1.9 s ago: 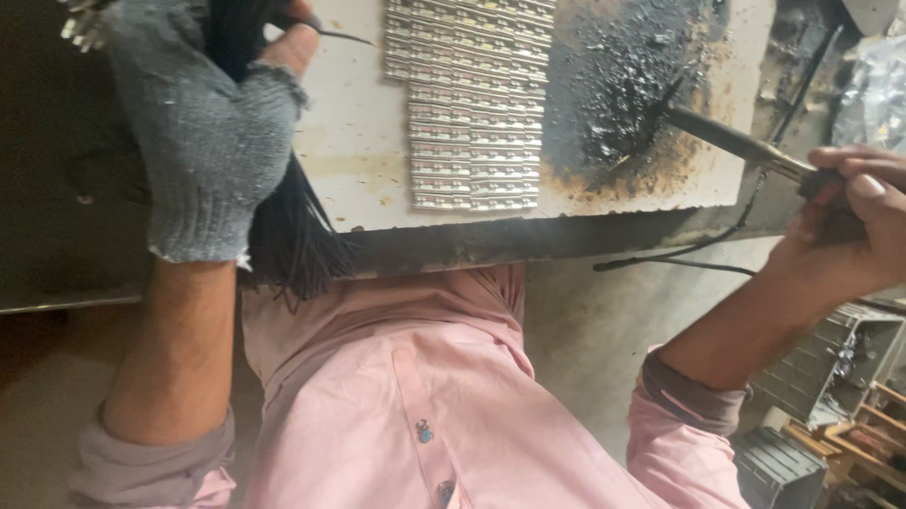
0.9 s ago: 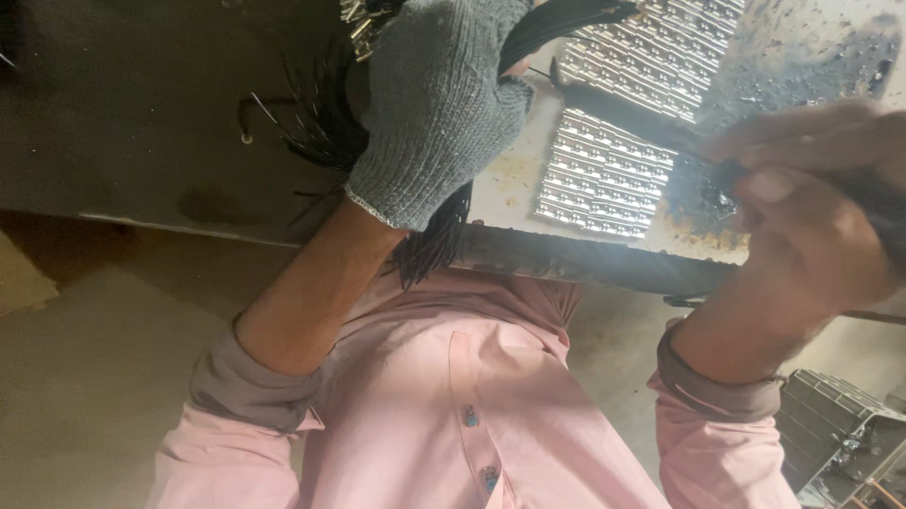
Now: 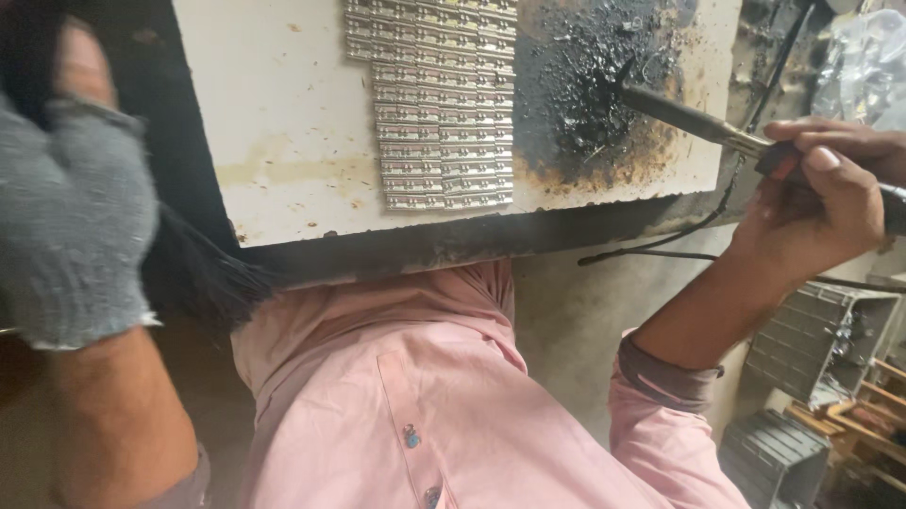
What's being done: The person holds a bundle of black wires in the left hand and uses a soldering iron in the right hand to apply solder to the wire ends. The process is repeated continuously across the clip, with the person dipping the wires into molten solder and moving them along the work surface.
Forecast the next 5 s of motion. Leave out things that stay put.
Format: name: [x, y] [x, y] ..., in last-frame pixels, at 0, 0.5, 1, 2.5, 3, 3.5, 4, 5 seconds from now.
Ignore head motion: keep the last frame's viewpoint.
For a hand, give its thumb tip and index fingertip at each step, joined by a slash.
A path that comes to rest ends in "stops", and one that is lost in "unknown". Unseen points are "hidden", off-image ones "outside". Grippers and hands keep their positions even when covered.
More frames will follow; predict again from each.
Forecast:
bundle of black wires: [99, 170] [219, 154] [226, 151] [233, 166] [235, 164] [255, 134] [277, 129] [139, 159]
soldering iron: [772, 156] [799, 104] [793, 121] [796, 86] [794, 105] [707, 121] [541, 47] [790, 138]
left hand: [130, 95]/[146, 102] [229, 55]/[244, 85] [252, 30]/[256, 45] [253, 49]/[249, 77] [245, 63]/[262, 71] [270, 8]/[274, 8] [298, 42]/[267, 34] [104, 42]/[130, 24]
right hand: [841, 155]/[825, 152] [862, 96]/[847, 106] [858, 114]/[833, 126] [861, 65]/[837, 86] [861, 108]/[841, 111] [757, 127]/[762, 122] [596, 26]/[592, 33] [852, 153]/[834, 157]

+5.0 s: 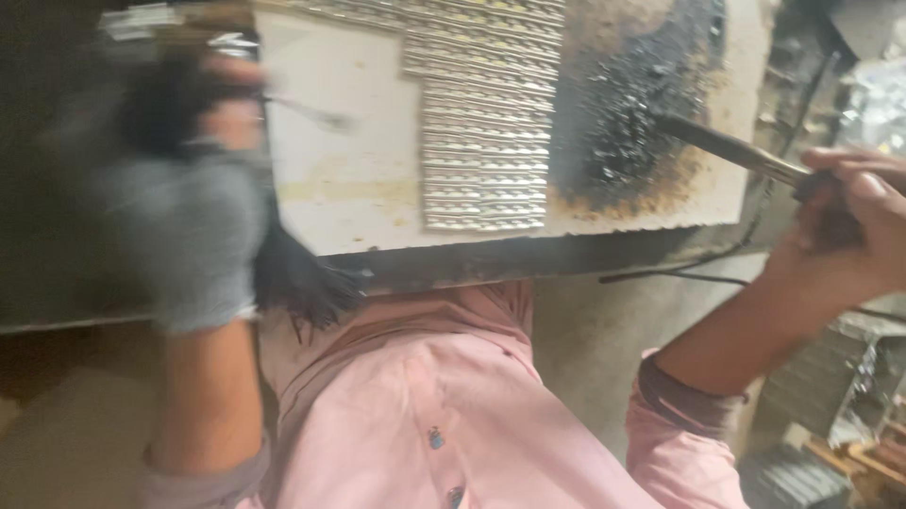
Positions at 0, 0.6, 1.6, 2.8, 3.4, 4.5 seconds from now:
bundle of black wires: [226, 184] [287, 153] [334, 138] [264, 144] [330, 122] [323, 123]
soldering iron: [804, 181] [796, 162] [576, 86] [801, 162] [597, 46] [715, 52]
left hand: [211, 88]/[233, 74] [314, 46]/[315, 49] [356, 50]/[336, 34] [284, 52]/[291, 54] [348, 25]/[329, 25] [349, 36]/[326, 39]
right hand: [863, 198]/[845, 201] [827, 166]/[814, 167] [608, 87]/[609, 83] [834, 163]/[813, 161] [658, 15]/[644, 28] [803, 67]/[778, 58]

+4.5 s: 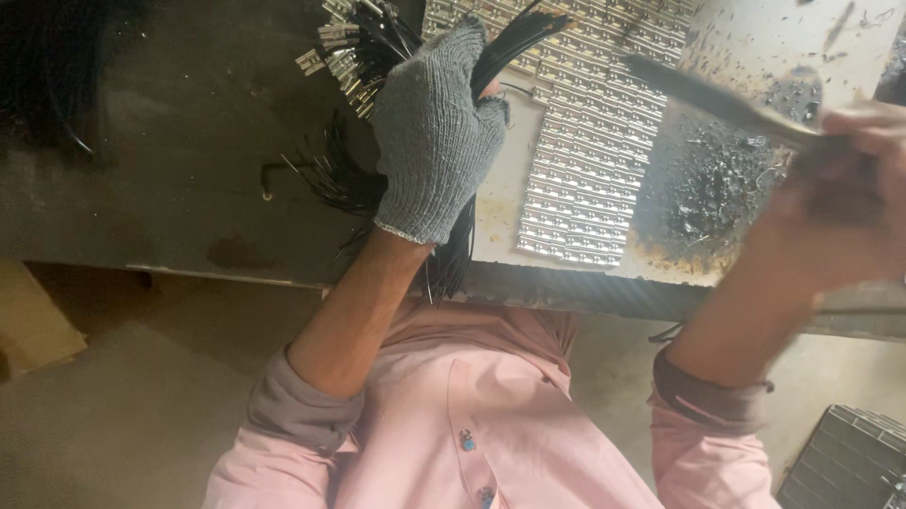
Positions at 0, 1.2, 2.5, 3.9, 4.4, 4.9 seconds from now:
bundle of black wires: [453, 148] [324, 70] [309, 69] [342, 72] [297, 75] [337, 59]
soldering iron: [810, 143] [809, 178] outside outside [870, 275] [740, 100]
left hand: [494, 82]/[477, 81] outside outside outside outside outside
right hand: [896, 171]/[873, 159] [873, 176]/[848, 175] outside outside outside [828, 120]/[812, 102]

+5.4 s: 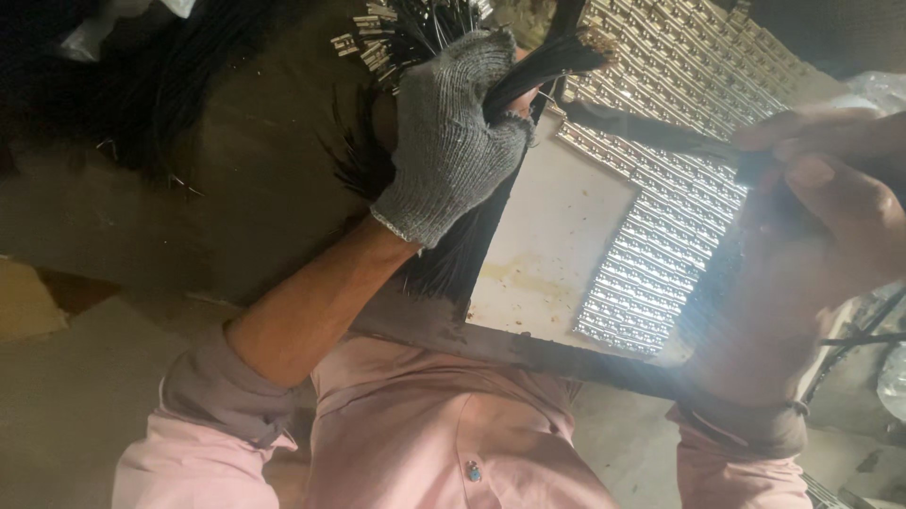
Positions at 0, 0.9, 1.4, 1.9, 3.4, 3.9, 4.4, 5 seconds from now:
bundle of black wires: [474, 153] [473, 155] [438, 168] [474, 181] [483, 184] [484, 185] [486, 186] [468, 172]
soldering iron: [747, 158] outside [905, 435] [871, 359] hidden [883, 417] [842, 325] [778, 221]
left hand: [533, 82]/[530, 72] [529, 85]/[525, 85] [506, 114]/[496, 123] [567, 113]/[555, 99] [567, 98]/[569, 103] unknown
right hand: [779, 166]/[800, 160] outside outside outside/[903, 373] unknown

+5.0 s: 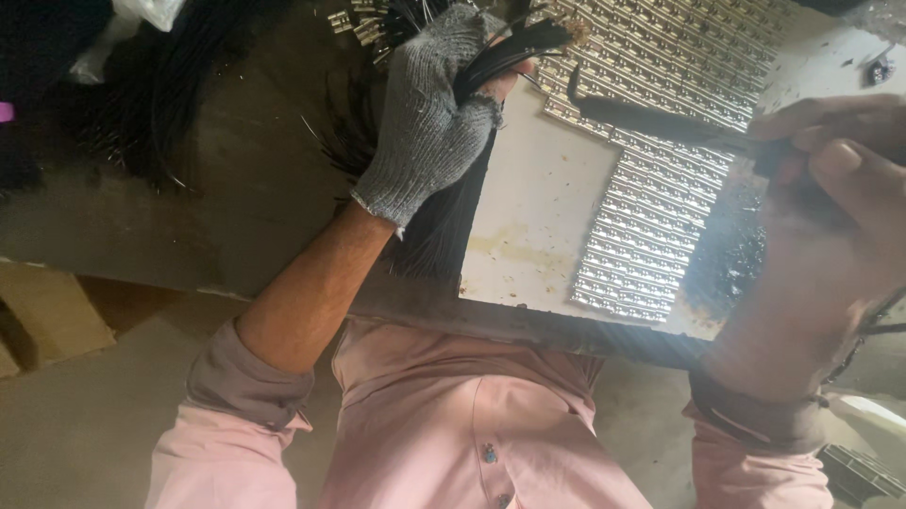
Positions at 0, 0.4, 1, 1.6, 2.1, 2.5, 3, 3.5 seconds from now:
bundle of black wires: [442, 139] [447, 131] [453, 130] [455, 135] [430, 137] [464, 141] [470, 151] [472, 154]
soldering iron: [762, 151] [737, 124] [719, 110] outside outside outside [736, 154] [716, 136]
left hand: [526, 54]/[539, 52] [522, 30]/[531, 41] [526, 24]/[531, 35] [537, 36]/[531, 50] [501, 32]/[491, 59] [541, 51]/[529, 77] [559, 77]/[544, 83] [548, 75]/[546, 82]
right hand: [829, 163]/[817, 143] [791, 129]/[789, 117] [756, 121]/[758, 110] outside outside outside [810, 171]/[776, 174] [793, 145]/[759, 145]

